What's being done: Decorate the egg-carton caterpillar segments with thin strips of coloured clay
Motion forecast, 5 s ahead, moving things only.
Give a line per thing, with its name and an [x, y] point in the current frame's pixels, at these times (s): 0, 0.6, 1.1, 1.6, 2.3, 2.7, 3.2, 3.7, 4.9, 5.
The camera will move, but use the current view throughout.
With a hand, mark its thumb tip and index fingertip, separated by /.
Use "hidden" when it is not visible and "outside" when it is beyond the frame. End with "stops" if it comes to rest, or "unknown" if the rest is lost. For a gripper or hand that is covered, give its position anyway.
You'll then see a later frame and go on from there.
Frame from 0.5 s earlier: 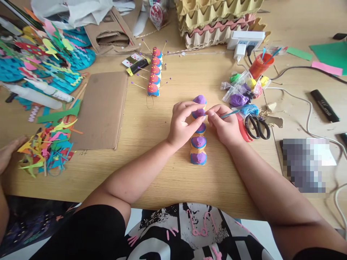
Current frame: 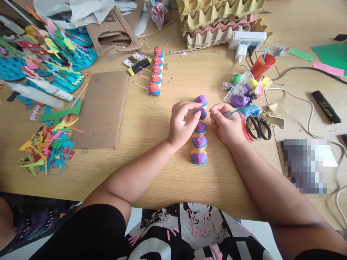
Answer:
thin blue sculpting tool: [232, 112] [229, 118] [228, 117] [227, 119] [226, 116] [225, 114] [235, 109] [234, 110] [230, 113] [231, 112]
small strip of red clay: [201, 109] [210, 118] [208, 115] [208, 116] [196, 106] [197, 108] [202, 111] [202, 109] [206, 113] [203, 110]
left hand: [200, 110]/[200, 106] [211, 120]/[210, 114] [207, 116]/[207, 112] [207, 116]/[206, 116] [195, 106]/[194, 107] [196, 107]/[195, 110] [202, 111]/[201, 113] [201, 110]/[203, 108] [206, 114]/[206, 109] [204, 113]/[204, 107]
right hand: [212, 107]/[212, 114] [213, 109]/[212, 126] [209, 111]/[209, 121] [208, 112]/[208, 121] [223, 99]/[223, 107] [224, 99]/[225, 114] [218, 104]/[215, 117] [216, 104]/[213, 117] [208, 113]/[209, 116] [209, 111]/[211, 115]

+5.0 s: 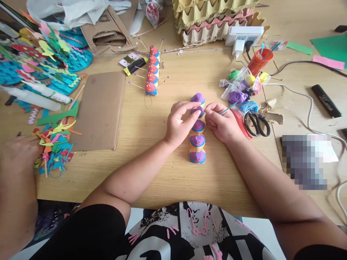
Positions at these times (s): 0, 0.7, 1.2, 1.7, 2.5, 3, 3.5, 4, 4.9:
thin blue sculpting tool: [228, 109] [235, 108] [234, 108] [229, 108] [227, 109] [223, 112] [225, 112] stops
left hand: [200, 111]/[201, 105] [197, 108]/[196, 103] [197, 108]/[197, 103] [196, 109]/[198, 104] [199, 110]/[201, 109] [204, 114]/[204, 114] stops
right hand: [205, 109]/[208, 113] [214, 100]/[213, 115] [213, 100]/[211, 115] [208, 106]/[207, 112] [207, 105]/[206, 114] [205, 106]/[209, 123] [203, 110]/[204, 114] stops

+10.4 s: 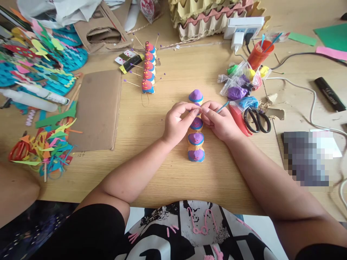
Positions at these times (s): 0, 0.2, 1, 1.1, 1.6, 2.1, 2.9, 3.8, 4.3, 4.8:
right hand: [202, 106]/[202, 114] [202, 106]/[204, 113] [206, 99]/[207, 114] [206, 101]/[206, 112] [207, 100]/[202, 113] [209, 99]/[206, 119] [200, 107]/[200, 114] stops

